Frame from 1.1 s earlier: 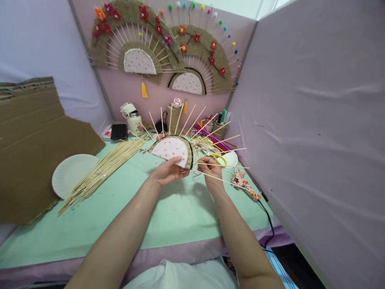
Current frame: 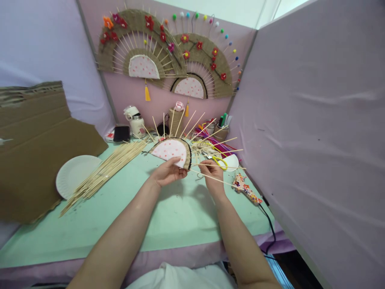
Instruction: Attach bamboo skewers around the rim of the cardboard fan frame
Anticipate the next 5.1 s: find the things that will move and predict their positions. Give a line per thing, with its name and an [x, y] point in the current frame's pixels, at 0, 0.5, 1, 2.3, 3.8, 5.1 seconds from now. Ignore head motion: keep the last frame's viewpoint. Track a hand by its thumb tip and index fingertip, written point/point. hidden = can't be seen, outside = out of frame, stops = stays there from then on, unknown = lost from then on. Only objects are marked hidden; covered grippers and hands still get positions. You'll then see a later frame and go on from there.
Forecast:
floral-patterned hot glue gun: [245, 187] [245, 187] [245, 187] [245, 187] [222, 184] [210, 184]
left hand: [182, 159]/[186, 160] [182, 160]/[190, 161] [182, 161]/[192, 163] [183, 161]/[191, 160] [175, 157]/[180, 155] [179, 164]/[186, 159]
right hand: [200, 164]/[202, 165] [202, 163]/[202, 164] [201, 163]/[202, 165] [203, 161]/[198, 160] [220, 184]/[212, 186] [212, 185]/[204, 190]

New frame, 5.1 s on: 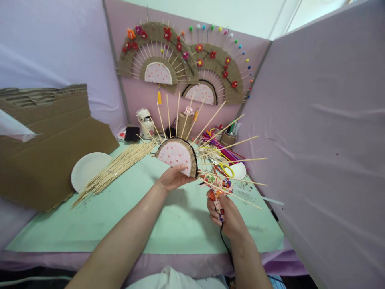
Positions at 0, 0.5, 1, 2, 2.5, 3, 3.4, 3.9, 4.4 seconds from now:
floral-patterned hot glue gun: [218, 191] [219, 192] [216, 193] [214, 194] [214, 189] [211, 187] [205, 187] stops
left hand: [187, 167]/[194, 163] [185, 167]/[194, 161] [183, 169]/[194, 162] [183, 169]/[196, 163] [183, 164]/[193, 159] [181, 161]/[191, 157] [176, 159]/[185, 154] stops
right hand: [219, 192]/[210, 197] [216, 195]/[209, 197] [212, 197]/[207, 200] [209, 199]/[208, 206] [209, 195]/[205, 200] [205, 191]/[200, 200] [197, 193]/[195, 202] [197, 192]/[197, 205] [197, 192]/[196, 205]

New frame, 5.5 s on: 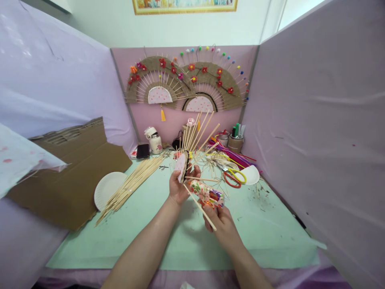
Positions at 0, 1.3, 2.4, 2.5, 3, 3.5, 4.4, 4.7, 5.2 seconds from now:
semicircular cardboard fan frame with skewers: [183, 165] [188, 165] [164, 165] [163, 165] [169, 168] [185, 177] [164, 166] [162, 168] [165, 170]
floral-patterned hot glue gun: [208, 197] [262, 203] stops
thin twine string: hidden [205, 178] [219, 183] [219, 181] [225, 176] [210, 173] [198, 181] [211, 182] [216, 185]
left hand: [182, 170]/[189, 165] [192, 171]/[202, 166] [175, 171]/[179, 168] [174, 170]/[177, 167] [177, 173]/[181, 171] [192, 186]/[200, 186] [178, 171]/[180, 168] [178, 171]/[179, 167] [183, 174]/[182, 169]
right hand: [205, 203]/[208, 220] [201, 185]/[198, 180] [223, 184]/[229, 179] [223, 181]/[229, 177] [225, 174]/[231, 172] [205, 171]/[209, 170] [197, 180]/[199, 181] [191, 181]/[191, 179] [195, 179]/[195, 180]

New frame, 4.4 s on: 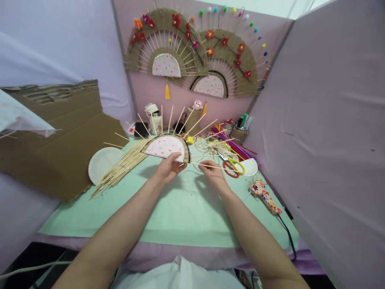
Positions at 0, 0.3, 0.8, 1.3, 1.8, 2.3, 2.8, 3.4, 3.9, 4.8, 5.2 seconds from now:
semicircular cardboard fan frame with skewers: [167, 147] [164, 148] [168, 152] [170, 153] [169, 151] [175, 152] [175, 152] [182, 156] [182, 157] [173, 152] [170, 150]
thin twine string: [199, 166] [215, 169] [219, 172] [219, 173] [219, 171] [198, 167] [198, 165] [196, 169] [197, 170] [214, 168] [215, 169]
left hand: [182, 154]/[184, 151] [182, 154]/[182, 150] [187, 157]/[186, 153] [189, 159]/[186, 156] [184, 155]/[186, 153] [185, 158]/[190, 156] [183, 157]/[188, 154] [187, 162]/[189, 161] [188, 163]/[192, 162] [185, 158]/[188, 159] [185, 157]/[187, 156]
right hand: [199, 165]/[200, 166] [194, 166]/[193, 164] [198, 164]/[198, 165] [199, 166]/[200, 168] [199, 165]/[200, 162] [200, 167]/[197, 166] [201, 167]/[199, 165] [197, 175]/[192, 169] [197, 175]/[193, 172] [192, 174]/[192, 177] [194, 168]/[193, 172]

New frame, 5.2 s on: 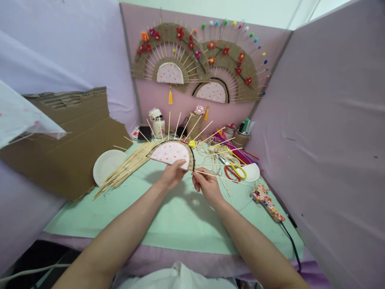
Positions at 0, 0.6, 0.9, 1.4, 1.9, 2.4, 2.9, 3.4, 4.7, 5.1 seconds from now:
semicircular cardboard fan frame with skewers: [172, 153] [174, 154] [177, 155] [180, 158] [183, 161] [172, 153] [171, 152] [184, 162] [186, 163] [180, 158]
thin twine string: [215, 173] [196, 168] [199, 164] [203, 168] [206, 167] [214, 167] [234, 161] [219, 163] [221, 162] [230, 159]
left hand: [186, 161]/[188, 159] [185, 161]/[190, 159] [186, 164]/[191, 162] [187, 168]/[194, 167] [190, 172]/[199, 169] [180, 163]/[188, 160] [177, 162]/[185, 158] [185, 174]/[196, 172] [189, 177]/[201, 168] [182, 170]/[194, 164]
right hand: [195, 171]/[194, 176] [193, 175]/[193, 175] [197, 171]/[200, 161] [203, 165]/[203, 169] [206, 164]/[206, 167] [216, 166]/[215, 163] [240, 156]/[243, 153] [221, 158]/[224, 157] [223, 156]/[225, 155] [232, 155]/[235, 153]

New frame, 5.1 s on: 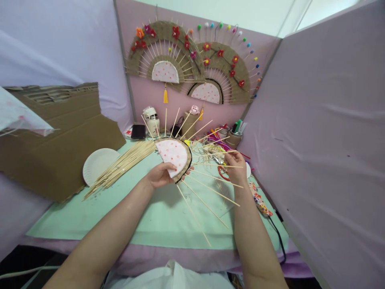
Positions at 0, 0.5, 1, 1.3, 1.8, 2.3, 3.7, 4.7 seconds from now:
semicircular cardboard fan frame with skewers: [175, 157] [173, 157] [178, 161] [192, 172] [187, 167] [183, 165] [182, 163] [170, 162]
thin twine string: [223, 158] [232, 155] [227, 153] [213, 159] [213, 157] [211, 158] [243, 152] [181, 137]
left hand: [176, 169]/[189, 163] [175, 168]/[187, 160] [176, 173]/[190, 166] [188, 187]/[205, 181] [186, 182]/[201, 174] [180, 180]/[195, 166] [178, 178]/[195, 161] [165, 170]/[183, 155]
right hand: [225, 154]/[228, 152] [236, 154]/[239, 149] [231, 153]/[233, 151] [213, 155]/[214, 154] [215, 153]/[216, 153] [213, 154]/[214, 153] [248, 152]/[247, 149] [179, 135]/[179, 134]

